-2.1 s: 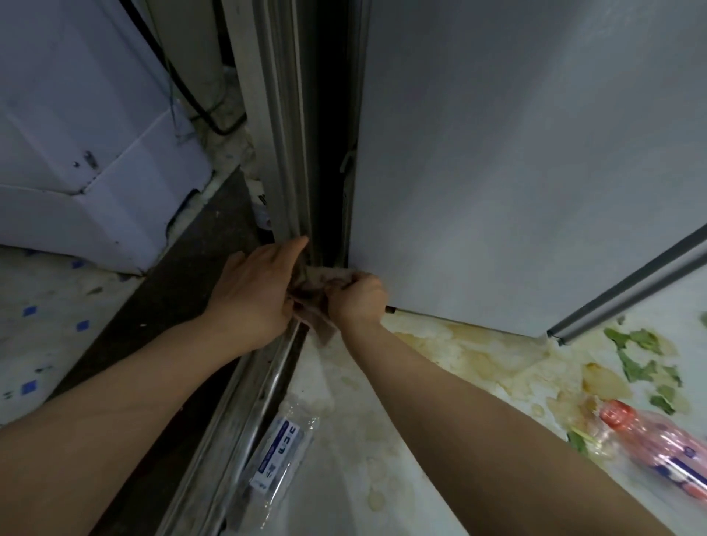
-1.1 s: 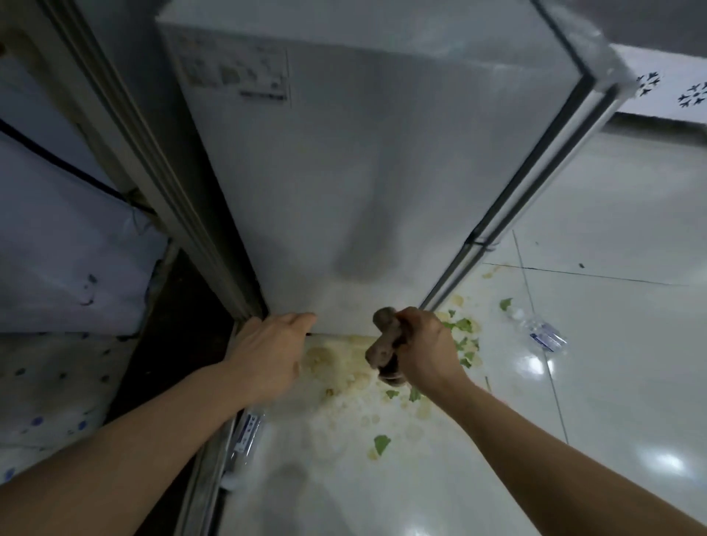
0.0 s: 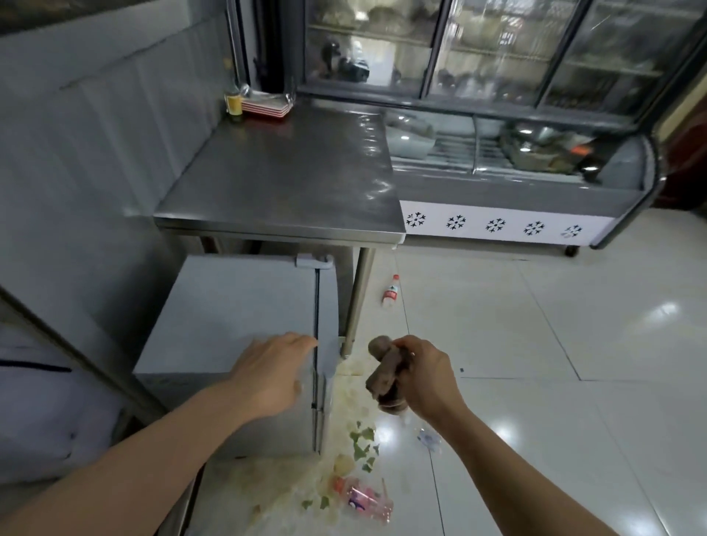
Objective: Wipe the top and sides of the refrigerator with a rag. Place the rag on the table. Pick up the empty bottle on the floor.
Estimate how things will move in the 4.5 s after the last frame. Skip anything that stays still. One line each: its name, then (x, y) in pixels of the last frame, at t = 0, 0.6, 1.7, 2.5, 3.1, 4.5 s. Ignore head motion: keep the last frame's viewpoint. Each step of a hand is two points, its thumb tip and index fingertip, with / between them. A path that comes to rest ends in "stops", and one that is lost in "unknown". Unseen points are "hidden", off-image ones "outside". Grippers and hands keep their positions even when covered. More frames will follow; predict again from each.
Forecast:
brown rag: (387, 374) (404, 241) (374, 193) (373, 200) (373, 200) hidden
left hand: (302, 376)/(316, 339) (338, 238)/(346, 205) (346, 218)/(339, 194) (237, 435)/(229, 384) outside outside
right hand: (405, 359)/(386, 353) (418, 214)/(406, 222) (373, 200)/(367, 178) (330, 382)/(328, 316) outside/(259, 467) outside/(264, 522)

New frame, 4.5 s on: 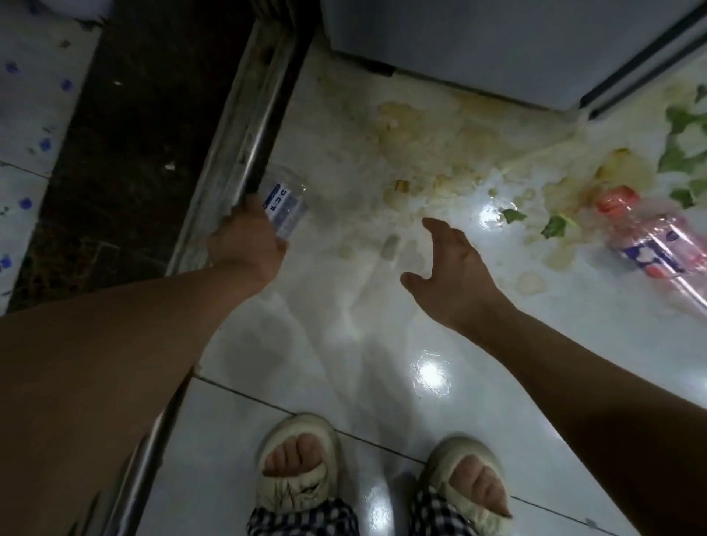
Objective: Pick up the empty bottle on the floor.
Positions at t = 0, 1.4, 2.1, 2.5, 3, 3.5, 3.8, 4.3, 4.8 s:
clear bottle with blue label and white cap: (274, 212) (697, 228) hidden hidden hidden hidden outside outside outside
pink peach drink bottle: (661, 248) outside hidden hidden hidden hidden outside outside outside
left hand: (283, 239)/(251, 205) outside unknown
right hand: (401, 270)/(427, 212) outside unknown

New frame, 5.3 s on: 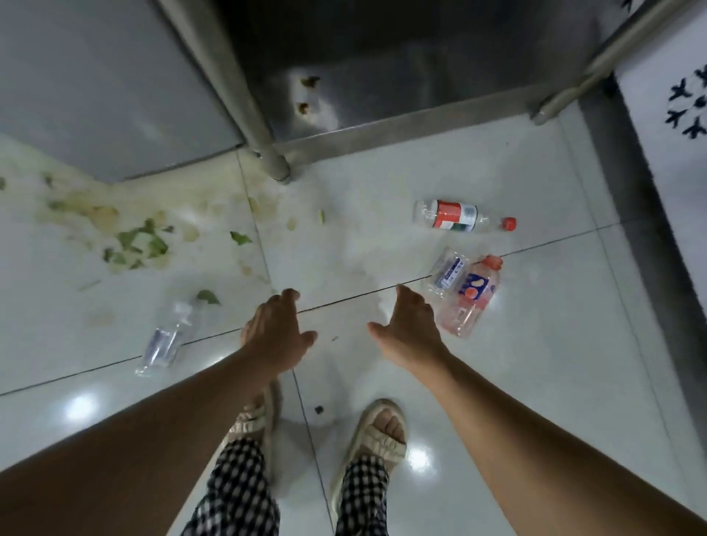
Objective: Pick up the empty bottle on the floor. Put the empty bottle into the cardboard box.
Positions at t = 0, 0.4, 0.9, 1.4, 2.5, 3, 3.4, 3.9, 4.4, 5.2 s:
pink peach drink bottle: (472, 296) (472, 296) (472, 296) (472, 296) (472, 296) (472, 296) (462, 297) (590, 298) outside hidden
clear bottle with blue label and white cap: (165, 343) (165, 343) (165, 343) (182, 333) (436, 254) (443, 267) (427, 271) (544, 240) hidden hidden
left hand: (317, 329)/(296, 288) (161, 377)/(137, 342) (159, 377)/(133, 353) (190, 355)/(162, 340) (455, 274)/(417, 243) (456, 283)/(426, 264) (438, 287)/(412, 267) (555, 265)/(507, 226) unknown
right hand: (371, 320)/(397, 288) (231, 366)/(260, 323) (229, 368)/(241, 335) (256, 358)/(265, 329) (533, 276)/(555, 249) (474, 288)/(498, 280) (463, 287)/(485, 289) (603, 287)/(637, 276) unknown

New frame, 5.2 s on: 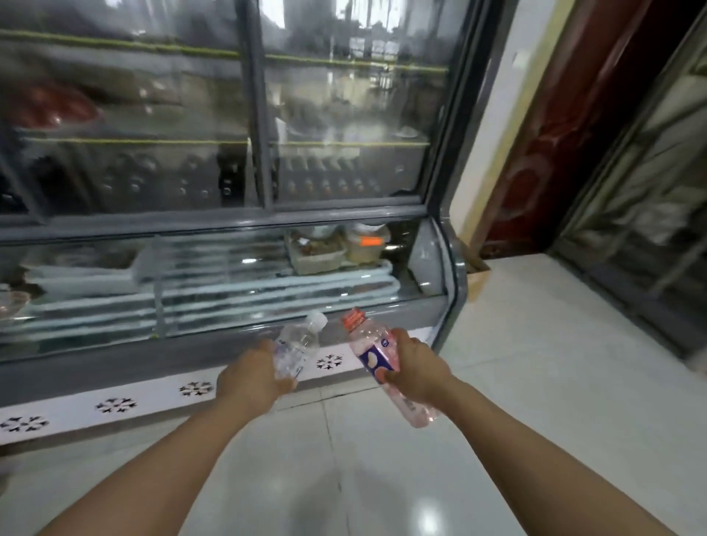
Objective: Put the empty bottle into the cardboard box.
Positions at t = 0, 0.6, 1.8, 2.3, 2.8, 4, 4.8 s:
pink peach drink bottle: (386, 366) (612, 334) outside (684, 203) (615, 175) (485, 192) (451, 256)
clear bottle with blue label and white cap: (295, 349) (506, 302) (631, 226) (616, 197) (570, 182) (483, 219) (454, 277)
left hand: (298, 375)/(279, 348) (526, 318)/(511, 295) (659, 227)/(642, 215) (638, 195)/(623, 187) (591, 178)/(577, 173) (496, 204)/(488, 212) (461, 263)/(458, 272)
right hand: (376, 368)/(389, 332) (608, 330)/(625, 308) outside (686, 198)/(690, 187) (618, 173)/(615, 165) (487, 192)/(478, 192) (450, 255)/(446, 256)

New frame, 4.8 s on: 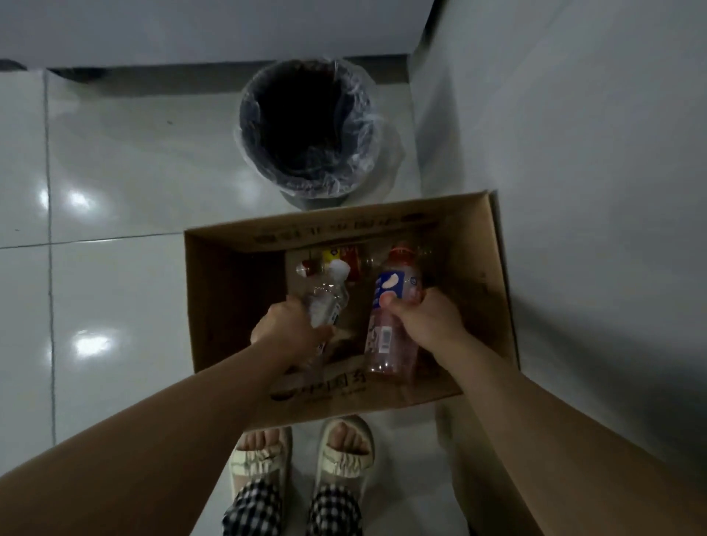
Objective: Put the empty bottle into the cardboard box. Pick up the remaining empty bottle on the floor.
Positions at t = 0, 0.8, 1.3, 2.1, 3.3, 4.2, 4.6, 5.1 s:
pink peach drink bottle: (393, 312) (383, 315) (385, 345) (385, 345) hidden hidden hidden hidden
clear bottle with blue label and white cap: (324, 309) (327, 309) (319, 330) (319, 330) hidden hidden hidden hidden
left hand: (334, 327)/(301, 305) (323, 316)/(306, 284) (50, 272)/(81, 99) unknown
right hand: (383, 295)/(406, 293) (373, 323)/(392, 299) (398, 409)/(443, 102) unknown

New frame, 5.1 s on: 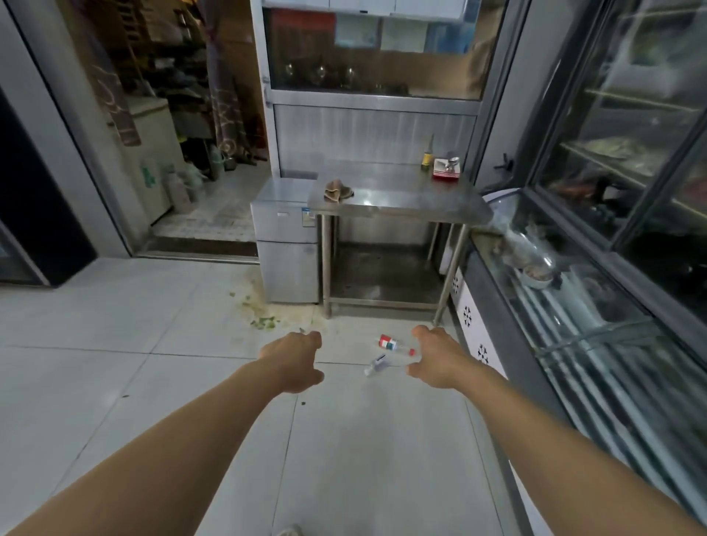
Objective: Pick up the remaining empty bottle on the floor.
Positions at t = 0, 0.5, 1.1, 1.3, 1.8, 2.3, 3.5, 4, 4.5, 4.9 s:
clear bottle with blue label and white cap: (377, 364) (377, 364) (377, 364) (377, 364) (377, 364) (382, 361) (429, 234) (460, 181) (467, 160) (478, 176)
water bottle with red label and red cap: (393, 345) (393, 345) (393, 345) (393, 345) (393, 345) (391, 344) (463, 235) (502, 184) (517, 162) (522, 189)
left hand: (323, 369)/(319, 338) (354, 276)/(354, 263) (382, 272)/(379, 266) (382, 292)/(380, 287) (382, 351)/(379, 345) (382, 366)/(378, 357) (429, 239)/(427, 230) (459, 187)/(457, 178) (464, 167)/(466, 159) (474, 183)/(482, 176)
right hand: (401, 366)/(411, 332) (408, 288)/(420, 274) (414, 282)/(419, 278) (408, 298)/(412, 295) (401, 344)/(406, 337) (397, 351)/(399, 341) (463, 245)/(476, 241) (497, 198)/(515, 194) (504, 177)/(526, 176) (500, 204)/(534, 206)

